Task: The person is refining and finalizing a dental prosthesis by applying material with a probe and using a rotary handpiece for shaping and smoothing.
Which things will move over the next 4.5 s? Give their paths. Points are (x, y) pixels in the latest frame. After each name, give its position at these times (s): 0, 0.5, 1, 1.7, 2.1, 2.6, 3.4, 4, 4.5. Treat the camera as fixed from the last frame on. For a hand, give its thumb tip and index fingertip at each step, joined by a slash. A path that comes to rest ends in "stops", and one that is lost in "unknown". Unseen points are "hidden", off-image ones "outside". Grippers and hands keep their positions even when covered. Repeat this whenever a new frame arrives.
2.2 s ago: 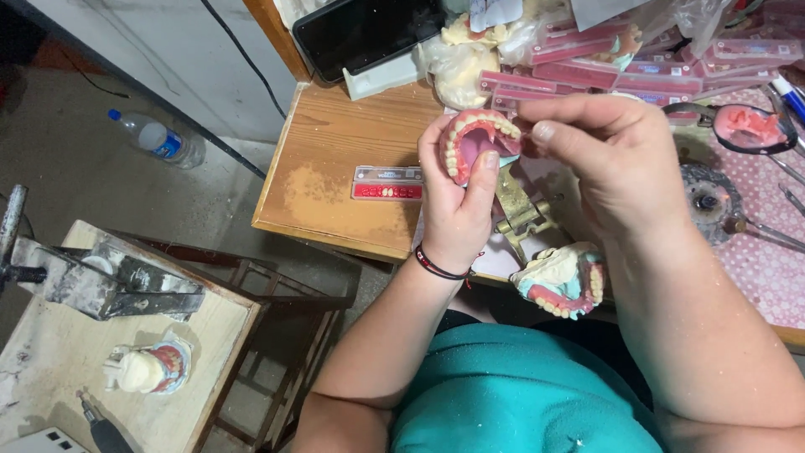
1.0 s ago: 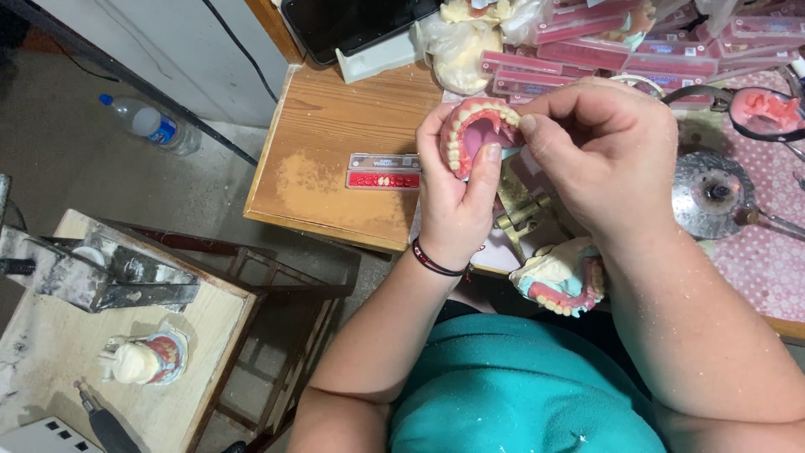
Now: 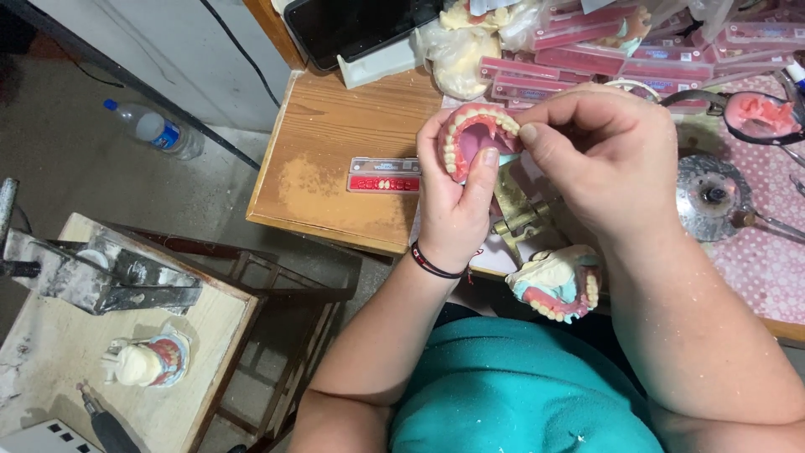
dental articulator with wax denture casts: (517, 211) (517, 212) (518, 212) (519, 209) (539, 213) (591, 231) (590, 234) (594, 236) (596, 237)
left hand: (488, 154)/(451, 115) (488, 156)/(453, 114) (488, 157)/(453, 115) (495, 150)/(460, 104) (532, 164)/(481, 94) (554, 304)/(575, 164) (603, 284)/(591, 189) stops
right hand: (526, 124)/(520, 121) (527, 126)/(525, 127) (527, 125)/(521, 126) (574, 338)/(562, 227) (571, 347)/(568, 264) (580, 286)/(609, 238) (569, 288)/(606, 231) (583, 295)/(638, 216) (579, 296)/(639, 217)

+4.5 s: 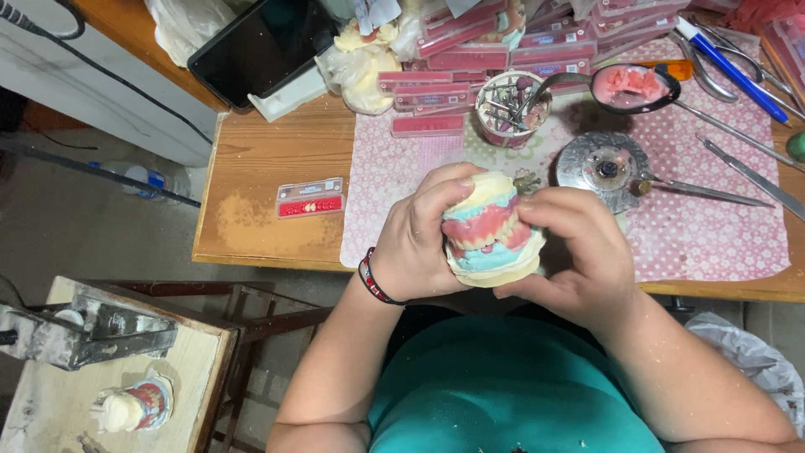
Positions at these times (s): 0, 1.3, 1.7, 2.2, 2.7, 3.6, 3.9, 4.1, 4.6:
dental articulator with wax denture casts: (491, 229) (462, 232) (457, 234) (459, 238) (463, 238) (463, 237) (462, 238) (460, 238) (482, 244)
left hand: (509, 269)/(470, 188) (435, 213)/(481, 181) (434, 218)/(485, 186) (431, 224)/(484, 195) (430, 230)/(487, 195) (432, 210)/(485, 185) (429, 208)/(483, 182) (425, 209)/(475, 181) (461, 228)/(500, 196)
right hand: (490, 287)/(527, 204) (502, 236)/(499, 222) (493, 236)/(486, 222) (488, 233)/(488, 224) (479, 226)/(486, 229) (482, 218)/(485, 219) (484, 218)/(484, 214) (528, 298)/(525, 190) (499, 295)/(553, 217)

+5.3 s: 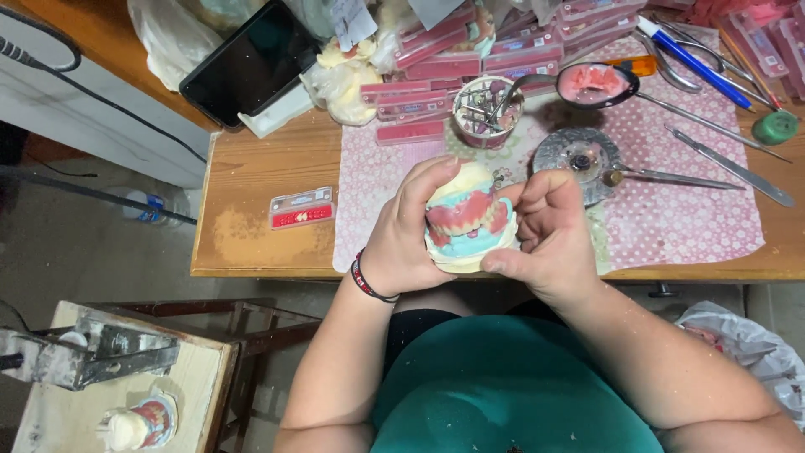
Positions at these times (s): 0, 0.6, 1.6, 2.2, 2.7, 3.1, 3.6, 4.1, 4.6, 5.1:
dental articulator with wax denture casts: (469, 218) (454, 223) (451, 221) (465, 230) (198, 306) (162, 353) (299, 270) (414, 232) (422, 187) (436, 205)
clear case with red strip of denture teeth: (301, 208) (301, 208) (301, 208) (301, 208) (301, 208) (294, 214) (587, 160) (682, 45) (730, 116) (695, 248)
left hand: (489, 268)/(455, 167) (484, 269)/(440, 173) (477, 270)/(427, 171) (484, 287)/(443, 178) (272, 330)/(136, 303) (247, 378)/(91, 368) (353, 315)/(243, 251) (440, 285)/(366, 213) (436, 238)/(408, 169) (617, 312)/(579, 191)
right hand: (482, 265)/(533, 198) (480, 295)/(490, 203) (515, 294)/(528, 166) (506, 271)/(507, 203) (376, 256)/(372, 215) (319, 227)/(306, 193) (590, 201)/(619, 132) (673, 79)/(703, 18) (724, 167)/(748, 84) (699, 270)/(682, 203)

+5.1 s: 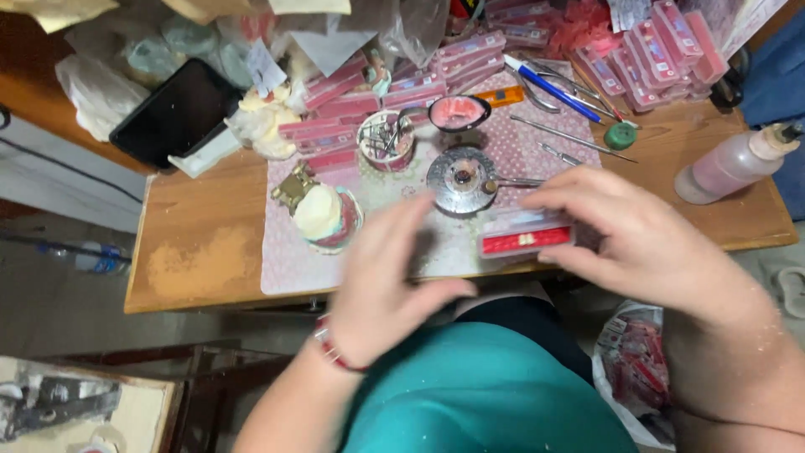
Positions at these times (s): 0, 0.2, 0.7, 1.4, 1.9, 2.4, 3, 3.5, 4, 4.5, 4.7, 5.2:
dental articulator with wax denture casts: (322, 211) (322, 211) (322, 211) (322, 211) (322, 211) (325, 220) (322, 218) (312, 274) (323, 266) (370, 249) (374, 252) (372, 255)
clear case with red strip of denture teeth: (526, 234) (520, 237) (526, 252) (540, 105) hidden hidden hidden hidden hidden hidden hidden hidden
plastic torch bottle with pink liquid: (732, 165) (732, 165) (732, 165) (732, 165) (732, 165) (732, 165) (732, 165) (732, 165) (732, 165) (616, 203) (494, 251) (469, 264)
metal wax probe: (518, 182) (518, 182) (518, 182) (518, 182) (518, 182) (529, 188) (527, 185) (544, 194) stops
left hand: (474, 294)/(435, 197) (511, 265)/(495, 200) (509, 250)/(498, 239) (488, 262)/(478, 232) (344, 260)/(292, 223) (356, 256)/(313, 188) (355, 249)/(309, 190) (343, 321)/(295, 224) (346, 316)/(313, 211) (387, 297)/(358, 200) (392, 302)/(363, 199) (386, 305)/(364, 202)
right hand: (544, 254)/(521, 201) (540, 270)/(526, 198) (548, 273)/(539, 239) (574, 107)/(571, 106) (518, 84)/(504, 79) (574, 203)/(579, 192) (578, 195)/(563, 197) (563, 194)/(565, 173) (730, 186)/(719, 178) (592, 226)/(643, 186) (487, 289)/(507, 225) (467, 294)/(482, 237)

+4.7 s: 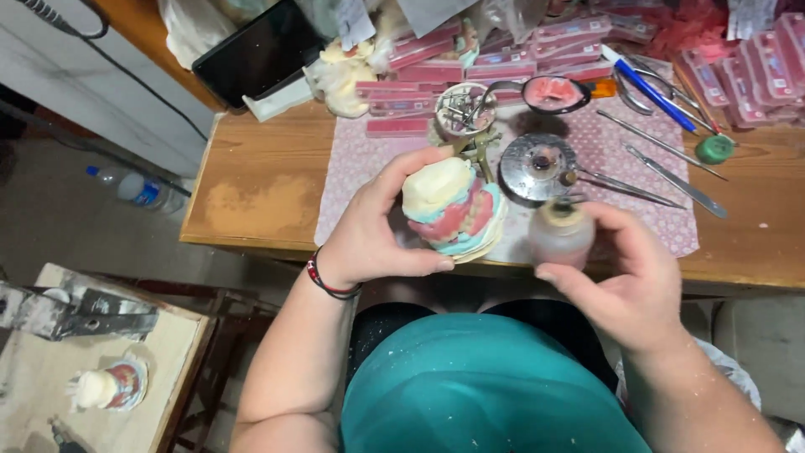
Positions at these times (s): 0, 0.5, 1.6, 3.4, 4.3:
dental articulator with wax denture casts: (452, 206) (450, 209) (432, 217) (183, 253) (127, 270)
plastic torch bottle with pink liquid: (561, 234) (533, 242) (539, 231) hidden hidden
left hand: (451, 264)/(442, 154) (446, 266)/(443, 157) (402, 272)/(437, 162) (225, 287)/(132, 224) (166, 310)/(65, 242)
right hand: (544, 271)/(578, 211) (524, 272)/(551, 217) (522, 271)/(558, 202) (497, 271)/(493, 215) (231, 346)/(243, 337)

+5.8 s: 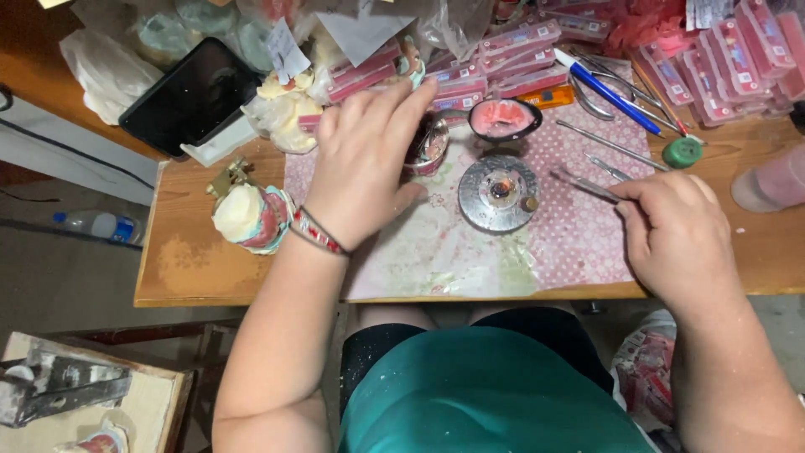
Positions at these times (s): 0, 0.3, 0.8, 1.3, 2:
left hand: (424, 197)/(429, 83) (425, 173)/(428, 70) (434, 176)/(421, 66) (486, 257)/(466, 246) (488, 290)/(467, 222)
right hand: (625, 203)/(618, 194) (627, 201)/(611, 189) (619, 201)/(613, 183) (588, 213)/(591, 205) (609, 267)/(601, 198)

